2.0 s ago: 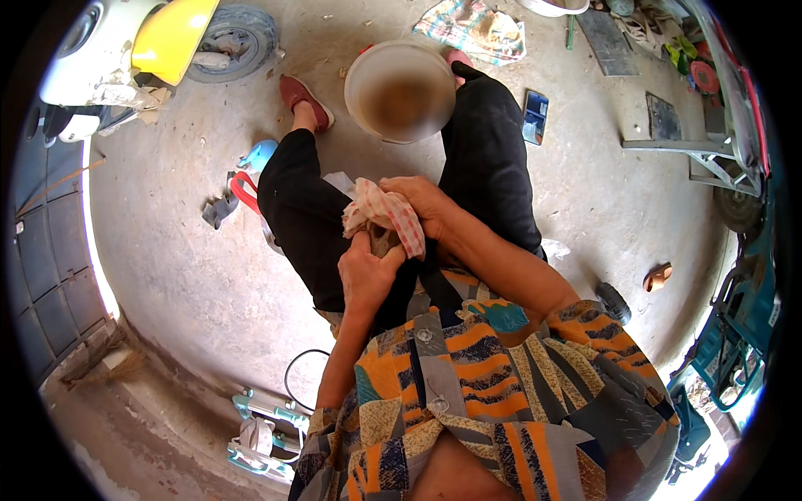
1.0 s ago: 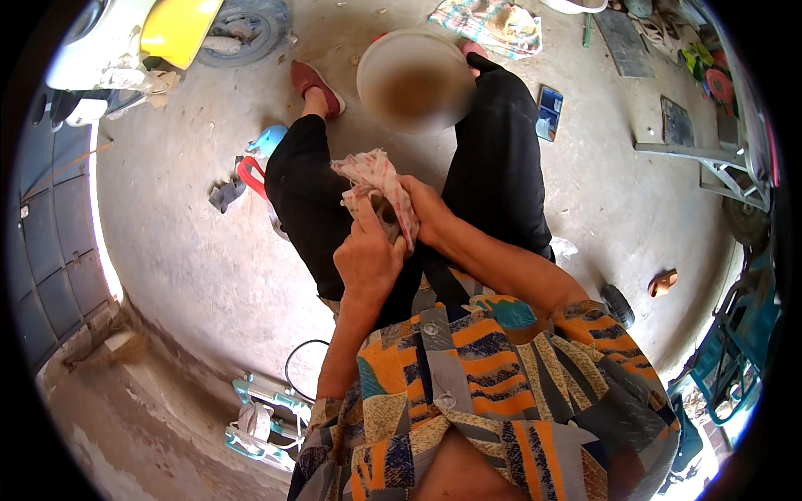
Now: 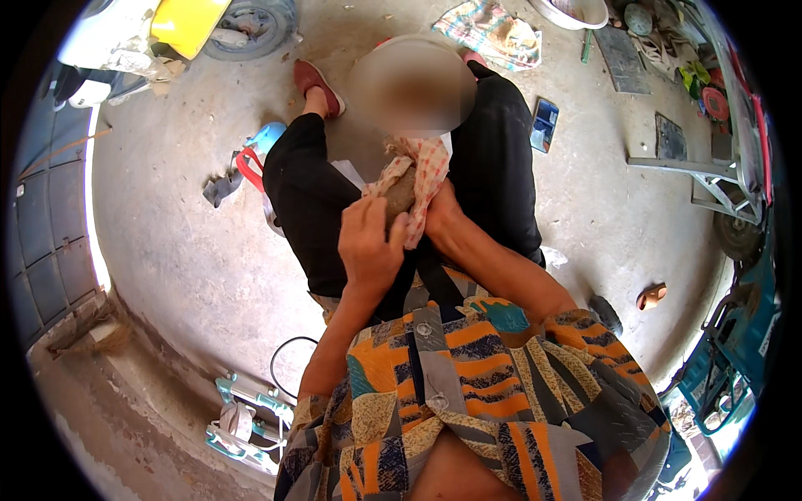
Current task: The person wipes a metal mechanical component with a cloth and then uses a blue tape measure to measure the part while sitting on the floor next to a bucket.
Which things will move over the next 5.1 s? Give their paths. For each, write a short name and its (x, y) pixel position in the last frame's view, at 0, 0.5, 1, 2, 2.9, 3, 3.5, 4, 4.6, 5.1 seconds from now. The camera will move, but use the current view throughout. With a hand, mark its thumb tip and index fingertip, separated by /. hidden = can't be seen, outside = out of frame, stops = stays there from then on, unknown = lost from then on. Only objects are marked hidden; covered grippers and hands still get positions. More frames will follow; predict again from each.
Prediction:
red-patterned white cloth: (424, 173) (419, 180) (409, 172) (410, 186) (398, 174) (402, 172) (419, 189) (428, 174) (414, 179) (410, 192)
rusty metal hammer head: (400, 197) (397, 211) (387, 211) (387, 212) (410, 207) (409, 205) (409, 200) (418, 187) (397, 204) (392, 212)
left hand: (397, 216)/(372, 190) (398, 220)/(394, 207) (377, 214)/(394, 206) (393, 209)/(399, 207) (416, 218)/(399, 188) (415, 220)/(400, 188) (375, 196)/(385, 181) (407, 213)/(379, 178) (417, 198)/(395, 197) (408, 218)/(395, 193)
right hand: (424, 158)/(401, 158) (409, 163)/(391, 171) (412, 161)/(374, 182) (399, 166)/(378, 178) (391, 171)/(374, 187) (394, 170)/(378, 187) (402, 171)/(387, 186) (400, 165)/(386, 167) (391, 174)/(384, 178) (385, 179)/(378, 183)

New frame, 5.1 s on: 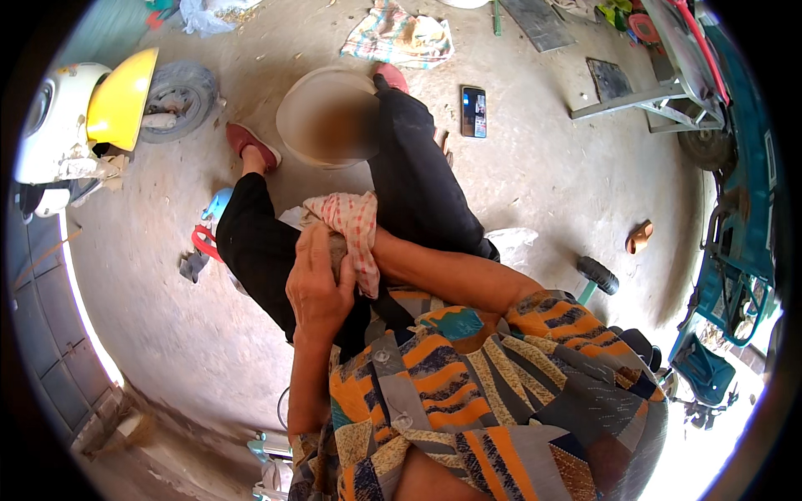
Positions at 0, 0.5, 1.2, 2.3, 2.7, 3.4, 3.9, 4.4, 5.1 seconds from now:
red-patterned white cloth: (352, 223) (354, 221) (356, 215) (355, 212) (337, 231) (342, 225) (340, 235) (340, 257) (351, 246)
rusty metal hammer head: (336, 249) (332, 252) (334, 251) (339, 256) (335, 259) (333, 259) (335, 267) (326, 284) (333, 277)
left hand: (348, 252)/(327, 233) (344, 256)/(321, 248) (340, 254)/(319, 246) (339, 259)/(320, 248) (345, 267)/(317, 244) (342, 263)/(317, 264) (344, 274)/(318, 273) (336, 290)/(306, 271) (343, 288)/(313, 275)
right hand: (325, 218)/(320, 223) (313, 218)/(313, 217) (325, 218)/(321, 214) (326, 224)/(324, 206) (321, 234)/(309, 234) (322, 242)/(313, 233) (318, 260)/(309, 251) (303, 237)/(297, 251) (318, 218)/(313, 230)

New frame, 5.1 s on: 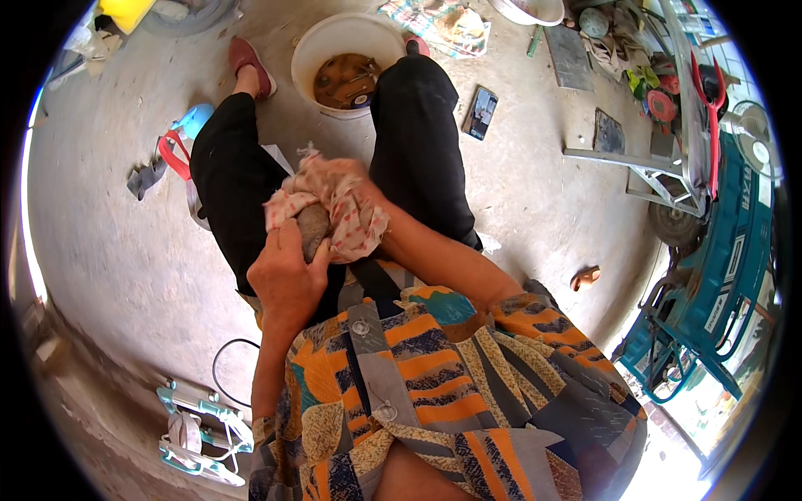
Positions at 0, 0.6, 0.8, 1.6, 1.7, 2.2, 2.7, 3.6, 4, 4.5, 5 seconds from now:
red-patterned white cloth: (338, 200) (331, 218) (322, 193) (317, 198) (318, 199) (304, 202) (340, 188) (321, 188) (331, 179) (325, 213) (334, 206)
rusty metal hammer head: (312, 229) (306, 238) (300, 230) (301, 206) (311, 206) (328, 195) (321, 182) (295, 209) (286, 205) (280, 206) (214, 239)
left hand: (322, 244)/(294, 220) (318, 249)/(293, 224) (307, 247)/(279, 223) (284, 220)/(290, 215) (290, 215)/(303, 212) (306, 213)/(305, 218) (333, 196)/(312, 185) (266, 178)/(283, 171) (253, 184)/(266, 184) (243, 191)/(254, 188) (200, 219)/(204, 213)
right hand: (314, 160)/(302, 171) (288, 189)/(291, 198) (300, 161)/(292, 170) (321, 142)/(289, 160) (330, 139)/(292, 161) (345, 136)/(315, 161) (339, 142)/(322, 155) (326, 143)/(300, 159) (351, 134)/(329, 136) (310, 226)/(305, 196) (320, 201)/(313, 196)

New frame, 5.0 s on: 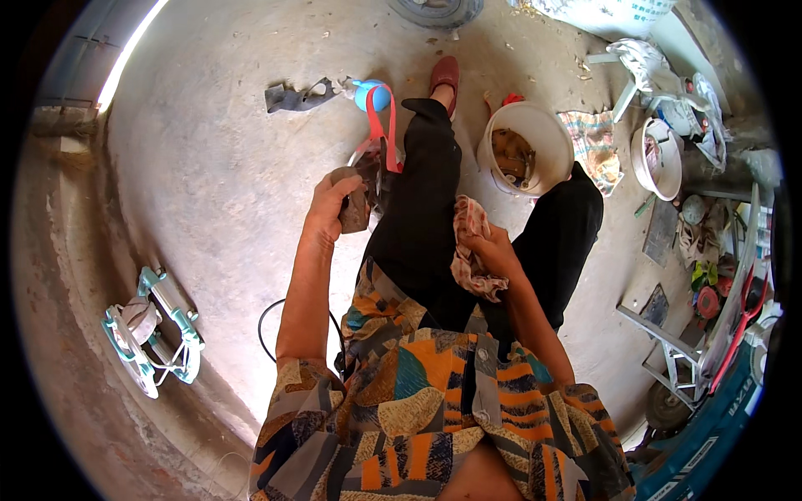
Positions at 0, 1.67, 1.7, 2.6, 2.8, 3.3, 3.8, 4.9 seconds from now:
red-patterned white cloth: (471, 248) (436, 238) (437, 238) (465, 231) (458, 213) (493, 209) (475, 239) (481, 263)
left hand: (357, 176)/(357, 173) (333, 174)/(336, 176) (332, 174)/(335, 175) (461, 248)/(462, 242) (453, 208)/(459, 199) (468, 213)/(471, 215) (518, 288)/(533, 281) (505, 198)/(497, 178)
right hand: (465, 237)/(459, 230) (439, 217)/(433, 216) (440, 215)/(433, 215) (493, 194)/(467, 191) (479, 197)/(459, 195) (508, 203)/(497, 200) (468, 214)/(452, 208) (512, 251)/(501, 250)

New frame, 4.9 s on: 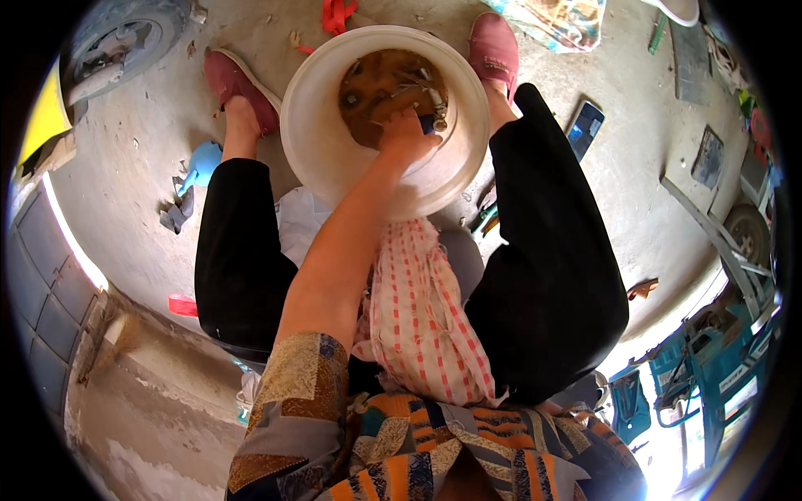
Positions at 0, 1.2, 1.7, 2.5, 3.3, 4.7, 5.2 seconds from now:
red-patterned white cloth: (420, 313) (422, 384) (441, 350) (432, 366) (440, 367) (413, 358) (412, 372)
blue tape measure: (424, 124) (377, 355) (390, 360) (379, 362) (398, 377) (371, 373) (366, 393)
left hand: (433, 140)/(410, 111) (341, 340)/(374, 326) (417, 368)/(378, 362) (364, 343)/(363, 322) (422, 369)/(384, 361) (384, 352)/(364, 340) (373, 372)/(358, 367)
right hand: (456, 270)/(449, 254) (369, 375)/(358, 362) (386, 347)/(384, 325) (388, 357)/(378, 344) (427, 357)/(377, 324) (367, 362)/(348, 348) (364, 384)/(345, 354)

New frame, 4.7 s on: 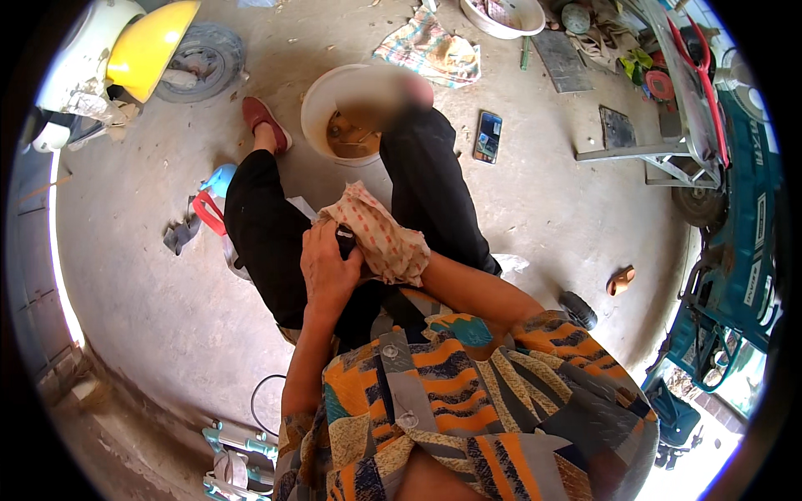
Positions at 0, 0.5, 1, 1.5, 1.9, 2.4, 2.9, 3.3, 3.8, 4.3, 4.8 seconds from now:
red-patterned white cloth: (380, 234) (379, 233) (384, 232) (390, 229) (398, 225) (409, 216) (408, 214) (395, 223) (386, 219) (402, 217) (399, 218)
blue tape measure: (343, 242) (338, 240) (340, 237) (349, 235) (359, 228) (384, 222) (393, 229) (358, 226) (341, 234) stops
left hand: (356, 246)/(339, 218) (345, 242)/(333, 219) (342, 241)/(330, 216) (345, 230)/(342, 213) (361, 226)/(342, 206) (409, 236)/(362, 190) (413, 237)/(383, 187) (377, 231)/(340, 198) (358, 238)/(335, 222) (378, 234)/(368, 215) (361, 227)/(348, 210)
right hand: (341, 253)/(326, 207) (336, 251)/(324, 207) (348, 238)/(335, 209) (351, 263)/(337, 210) (353, 247)/(340, 201) (349, 242)/(340, 195) (349, 247)/(344, 201) (347, 242)/(341, 198) (344, 249)/(329, 202) (366, 245)/(352, 216) (359, 254)/(348, 206)

